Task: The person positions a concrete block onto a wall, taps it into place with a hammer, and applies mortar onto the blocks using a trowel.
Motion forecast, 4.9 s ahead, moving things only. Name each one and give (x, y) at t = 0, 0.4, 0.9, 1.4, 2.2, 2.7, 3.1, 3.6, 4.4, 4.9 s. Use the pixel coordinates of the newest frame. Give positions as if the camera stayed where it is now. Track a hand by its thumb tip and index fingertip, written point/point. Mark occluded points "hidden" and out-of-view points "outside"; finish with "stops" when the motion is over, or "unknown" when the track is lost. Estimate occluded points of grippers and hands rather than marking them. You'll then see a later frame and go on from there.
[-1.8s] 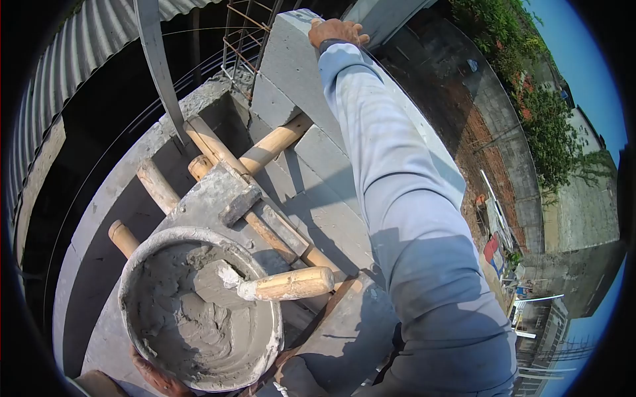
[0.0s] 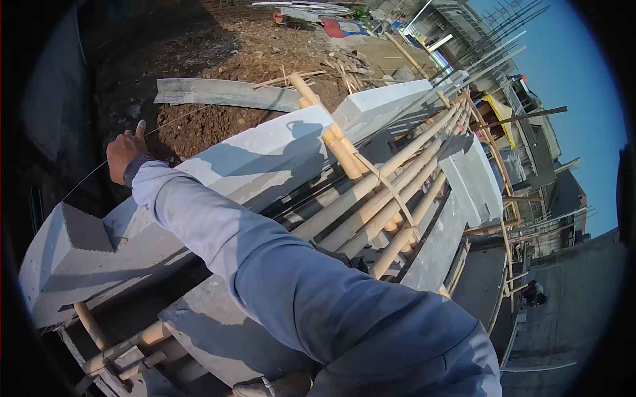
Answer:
thin guide string: (104, 164) (104, 161) (103, 148) (176, 131) (176, 131) (176, 131) (176, 131) hidden hidden hidden
right hand: (118, 164)/(119, 157) (115, 155)/(113, 155) (117, 141)/(115, 143) (259, 95)/(266, 74) (256, 103)/(266, 66) (136, 234)/(105, 217) (152, 380)/(128, 379) (82, 360)/(66, 352) unknown

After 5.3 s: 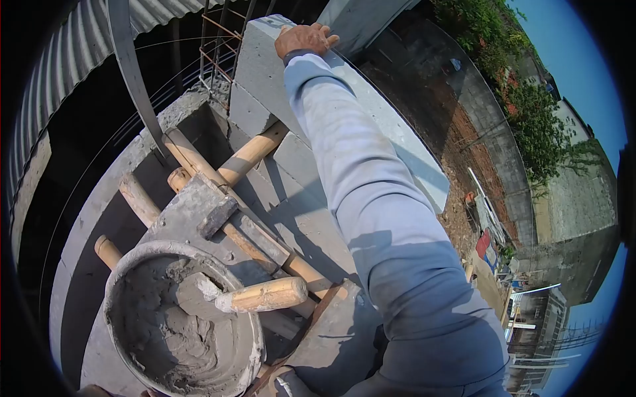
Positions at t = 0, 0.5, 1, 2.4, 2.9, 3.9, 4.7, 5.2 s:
left hand: (144, 382)/(143, 386) (147, 388)/(147, 393) (149, 387)/(148, 392) (52, 254)/(45, 237) (155, 134)/(148, 120) (198, 98)/(193, 94) (306, 29)/(300, 18) (345, 57)/(337, 44)
right hand: (290, 31)/(301, 33) (292, 37)/(305, 35) (290, 64)/(302, 44) (316, 35)/(315, 32) (314, 33)/(314, 30) (311, 29)/(310, 25) (359, 39)/(352, 34) (322, 27)/(321, 23)

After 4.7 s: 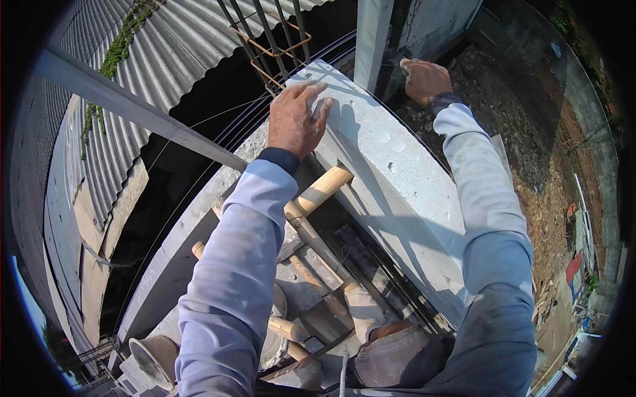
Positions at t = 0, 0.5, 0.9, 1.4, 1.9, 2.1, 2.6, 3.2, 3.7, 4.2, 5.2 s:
thin guide string: (399, 66) (393, 68) (388, 70) (383, 72) (388, 94) (367, 113) (353, 101) (346, 85) (357, 83) stops
left hand: (328, 104)/(323, 87) (384, 122)/(379, 100) (384, 124)/(380, 104) (386, 126)/(379, 104) (378, 129)/(367, 105) (369, 120)/(354, 108) (345, 107)/(339, 107) (328, 90)/(329, 79) (351, 95)/(348, 69) (342, 90)/(344, 72) (339, 94)/(345, 63)
right hand: (413, 77)/(406, 69) (373, 61)/(372, 54) (353, 51)/(361, 48) (394, 71)/(389, 64) (403, 109)/(401, 107) (383, 111)/(381, 108) (368, 102)/(370, 96) (362, 89)/(381, 84) (364, 87)/(378, 82) (362, 88)/(376, 81) (360, 90)/(372, 78)

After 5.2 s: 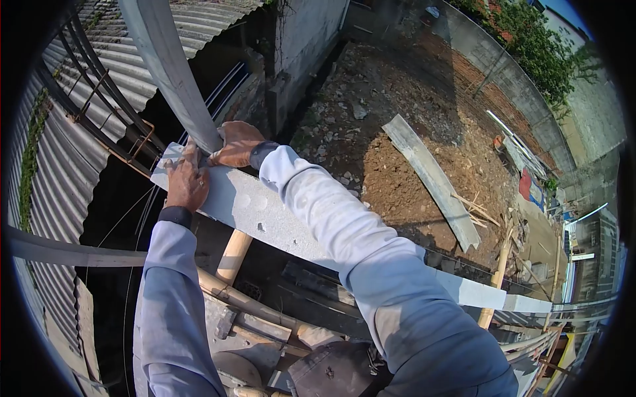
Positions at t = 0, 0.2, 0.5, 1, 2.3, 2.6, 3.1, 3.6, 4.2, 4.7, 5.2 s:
wooden-handled trowel: (248, 392) (248, 392) (248, 392) (248, 392) outside outside outside outside outside outside outside
bucket of mortar: (238, 375) (238, 375) (238, 375) (238, 375) outside outside outside outside outside outside outside
left hand: (197, 172)/(192, 138) (191, 180)/(176, 146) (123, 247)/(105, 224) (126, 374)/(116, 359) outside outside outside outside outside outside outside
right hand: (210, 162)/(222, 141) (210, 162)/(224, 139) (210, 166)/(227, 139) (207, 209)/(213, 180) outside outside outside outside outside outside outside

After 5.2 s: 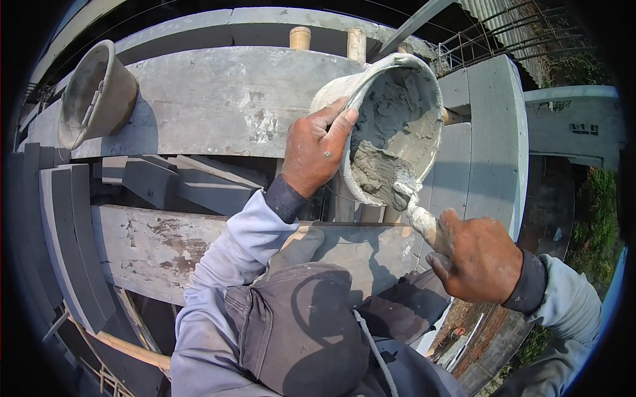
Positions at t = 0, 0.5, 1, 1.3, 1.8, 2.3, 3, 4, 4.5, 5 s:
wooden-handled trowel: (410, 203) (425, 164) (419, 175) (472, 244) (434, 319) (408, 360) (389, 336) (413, 364) (416, 357) (436, 324)
bucket of mortar: (388, 129) (368, 117) (349, 113) (343, 100) stops
left hand: (352, 113)/(347, 101) (299, 101)/(309, 113) (273, 99)/(284, 101) (237, 85)/(237, 76) (416, 128)/(409, 99) (463, 203)/(475, 191) (442, 205)/(449, 197) (468, 225)/(471, 218) (447, 228)/(452, 222) (426, 218)/(428, 206)
right hand: (440, 260)/(452, 232) (440, 218)/(430, 212) (414, 232)/(407, 219) (467, 285)/(453, 275) (426, 336)/(418, 328) (401, 354)/(399, 356) (381, 334)/(385, 340) (407, 363)/(406, 362) (414, 362)/(408, 362) (434, 328)/(427, 328)

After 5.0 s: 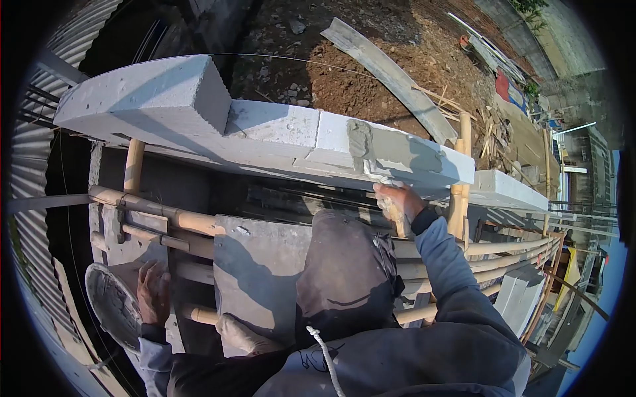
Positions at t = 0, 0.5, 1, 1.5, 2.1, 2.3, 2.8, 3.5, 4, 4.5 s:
wooden-handled trowel: (376, 177) (283, 157) (292, 167) (365, 210) (381, 137) (324, 121) (291, 112) (311, 123) (277, 143) (374, 153)
left hand: (165, 278)/(160, 267) (171, 291)/(167, 280) (183, 288)/(178, 276) (193, 276)/(189, 266) (194, 274)/(188, 264) (189, 280)/(183, 270) (195, 283)/(191, 272) (193, 281)/(191, 271) (200, 287)/(196, 278) (203, 281)/(198, 270)
right hand: (378, 187)/(379, 192) (279, 176)/(293, 176) (293, 186)/(311, 178) (372, 225)/(376, 209) (389, 169)/(397, 145) (337, 155)/(343, 135) (307, 136)/(311, 129) (325, 135)/(338, 131) (304, 151)/(306, 141) (387, 167)/(388, 153)

